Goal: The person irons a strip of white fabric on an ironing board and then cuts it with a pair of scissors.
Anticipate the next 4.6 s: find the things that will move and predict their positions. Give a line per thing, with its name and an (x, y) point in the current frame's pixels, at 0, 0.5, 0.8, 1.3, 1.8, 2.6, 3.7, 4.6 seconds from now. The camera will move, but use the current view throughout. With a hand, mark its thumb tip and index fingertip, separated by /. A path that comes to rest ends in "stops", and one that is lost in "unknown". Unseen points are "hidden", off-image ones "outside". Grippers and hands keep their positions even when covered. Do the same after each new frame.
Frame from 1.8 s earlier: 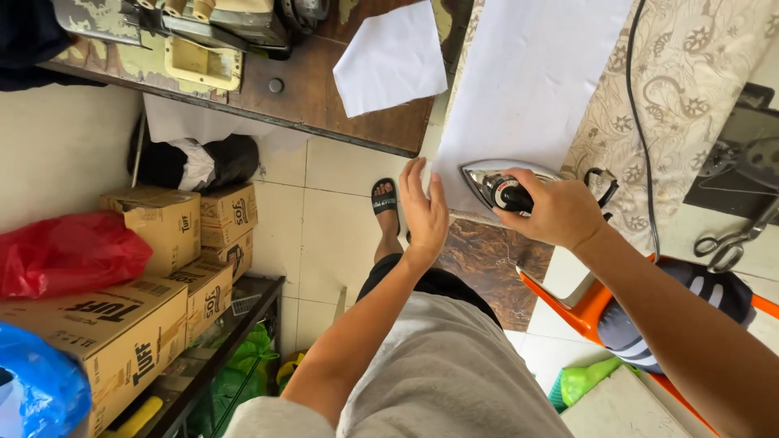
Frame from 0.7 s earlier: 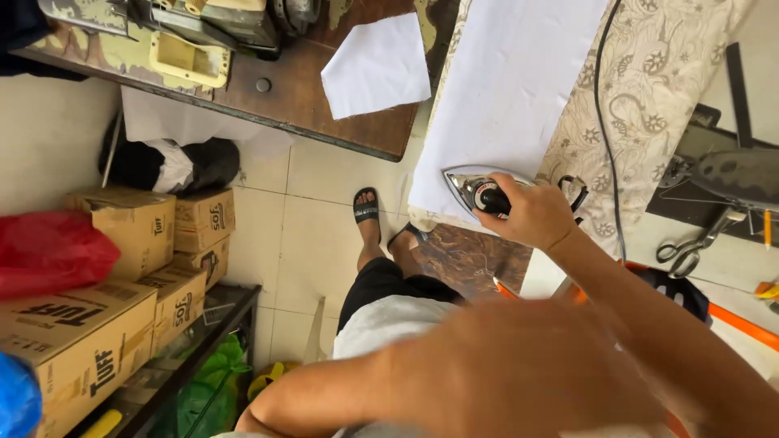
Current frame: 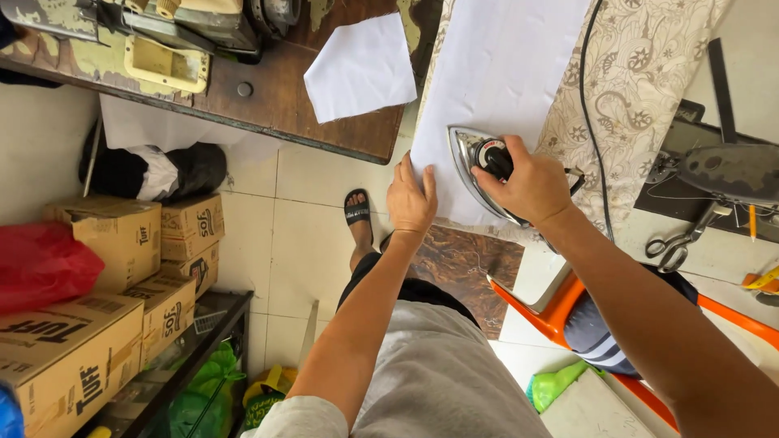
black and chrome clothes iron: (493, 170) (505, 156) (516, 132) (526, 98) (522, 115) (556, 19) outside outside
right hand: (473, 167)/(504, 142) (486, 147)/(519, 127) (494, 118)/(529, 103) (518, 72)/(544, 66) (510, 93)/(542, 81) outside outside outside

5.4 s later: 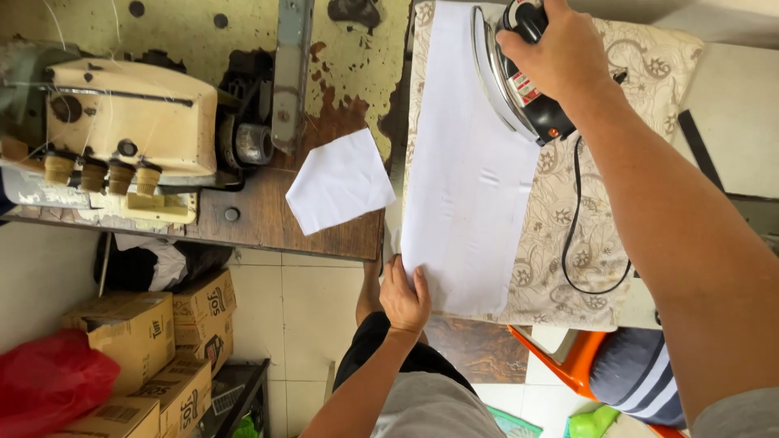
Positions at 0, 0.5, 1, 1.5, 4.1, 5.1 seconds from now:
black and chrome clothes iron: (520, 71) (509, 133) (477, 245) (467, 301) (510, 132) (523, 83)
left hand: (417, 269)/(402, 256) (418, 271)/(404, 255) (403, 289)/(396, 277) (368, 306)/(359, 293) unknown
right hand: (502, 35)/(532, 17) (491, 112)/(530, 101) (464, 259)/(484, 228) (457, 317)/(473, 292) (498, 108)/(527, 110) (508, 46)/(540, 43)

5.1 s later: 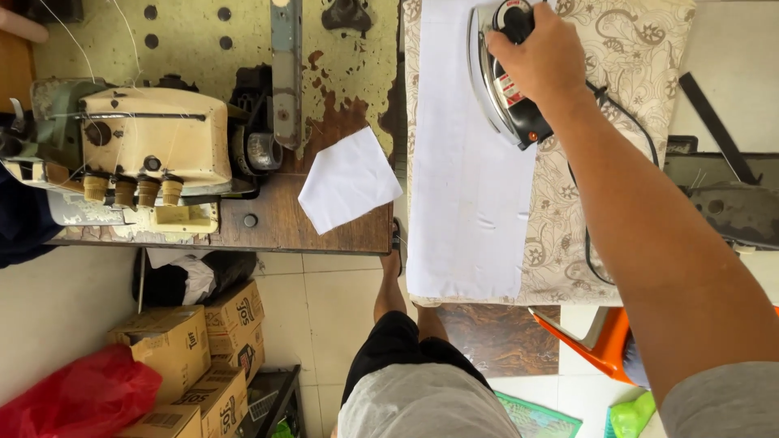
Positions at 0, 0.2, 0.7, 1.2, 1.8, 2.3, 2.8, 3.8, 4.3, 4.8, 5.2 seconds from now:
black and chrome clothes iron: (509, 71) (501, 122) (526, 67) (537, 103) (550, 79) (549, 88) (521, 266) (523, 265) (472, 280) (472, 283) (471, 290)
left hand: (339, 424)/(340, 412) (348, 374)/(349, 364) (395, 277)/(398, 265) (405, 219)/(403, 205) (408, 219)/(405, 206) (410, 220)/(405, 209) (410, 225)/(403, 210) (410, 224)/(404, 211) (418, 297)/(406, 286) (421, 288)/(411, 284) (422, 289)/(413, 280)
right hand: (490, 38)/(520, 31) (483, 106)/(512, 89) (504, 46)/(538, 35) (530, 67)/(558, 69) (546, 40)/(569, 48) (549, 41)/(567, 48) (500, 253)/(533, 246) (503, 250)/(535, 246) (468, 302)/(469, 266) (468, 295)/(473, 263) (466, 305)/(471, 274)

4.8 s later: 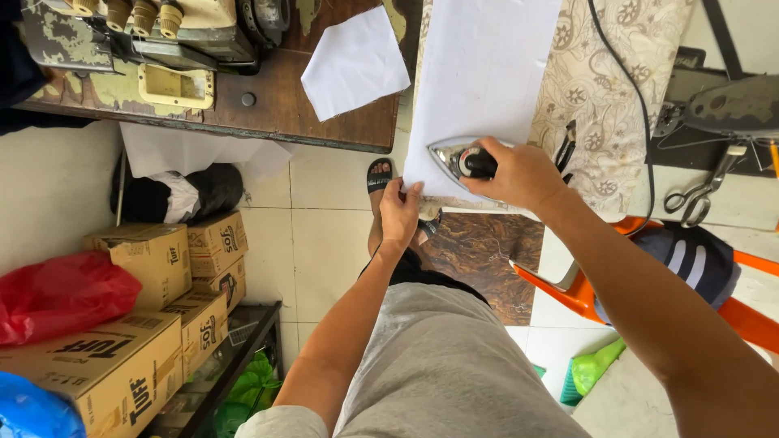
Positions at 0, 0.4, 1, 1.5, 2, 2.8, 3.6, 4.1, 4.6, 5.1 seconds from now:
black and chrome clothes iron: (475, 165) (473, 171) (494, 134) (523, 33) outside outside (491, 109) (473, 174) (489, 155) (527, 136)
right hand: (469, 178)/(478, 146) (466, 187)/(475, 155) (474, 137)/(506, 117) (503, 21)/(543, 6) outside outside (479, 127)/(498, 91) (469, 192)/(474, 162) (470, 163)/(500, 146) (513, 108)/(552, 112)

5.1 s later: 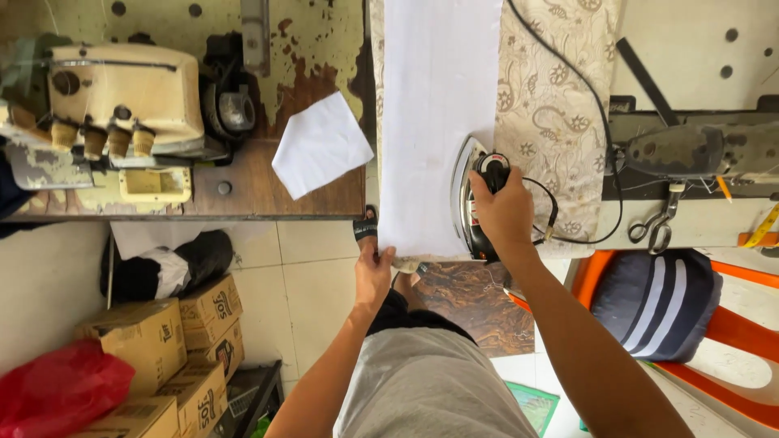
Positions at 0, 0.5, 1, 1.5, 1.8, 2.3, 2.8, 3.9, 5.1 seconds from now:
black and chrome clothes iron: (484, 197) (495, 74) (495, 41) (467, 118) (459, 62) (452, 58) (442, 209) (445, 224) (449, 219)
left hand: (390, 249)/(384, 252) (391, 251)/(382, 259) (392, 249)/(386, 251) (392, 248)/(386, 249) (391, 249)/(386, 250) (390, 250)/(384, 250) (390, 247)/(383, 244) (395, 244)/(384, 242) (415, 140)/(414, 128)
right hand: (467, 175)/(505, 172) (481, 41)/(505, 54) outside/(509, 12) (451, 105)/(477, 94) (442, 51)/(469, 42) (435, 55)/(456, 33) (436, 223)/(445, 192) (432, 228)/(457, 211) (430, 206)/(461, 203)

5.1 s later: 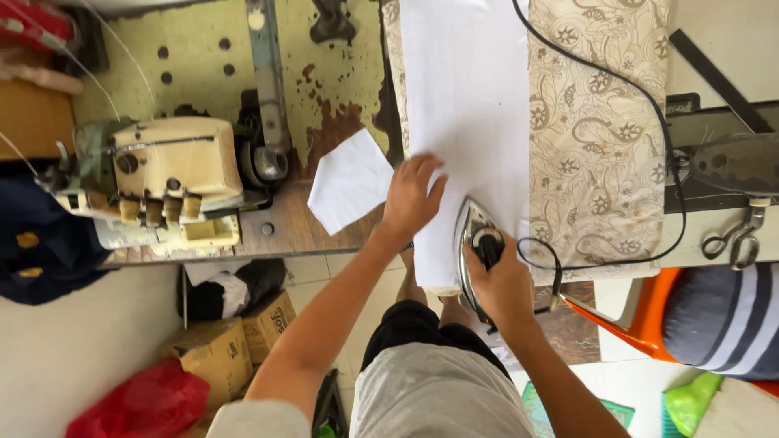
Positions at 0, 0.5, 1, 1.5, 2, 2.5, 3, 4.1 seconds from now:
black and chrome clothes iron: (483, 255) (481, 246) (477, 203) (472, 61) (473, 34) (474, 30) (476, 33) (479, 51)
left hand: (443, 174)/(440, 163) (458, 48)/(456, 29) (449, 32)/(446, 24) (390, 65)/(390, 51) (362, 194)/(355, 180) (367, 196)/(357, 177) stops
right hand: (462, 245)/(496, 235) (466, 252)/(493, 236) (461, 198)/(494, 188) (456, 32)/(489, 26) outside outside outside (461, 12)/(492, 2)

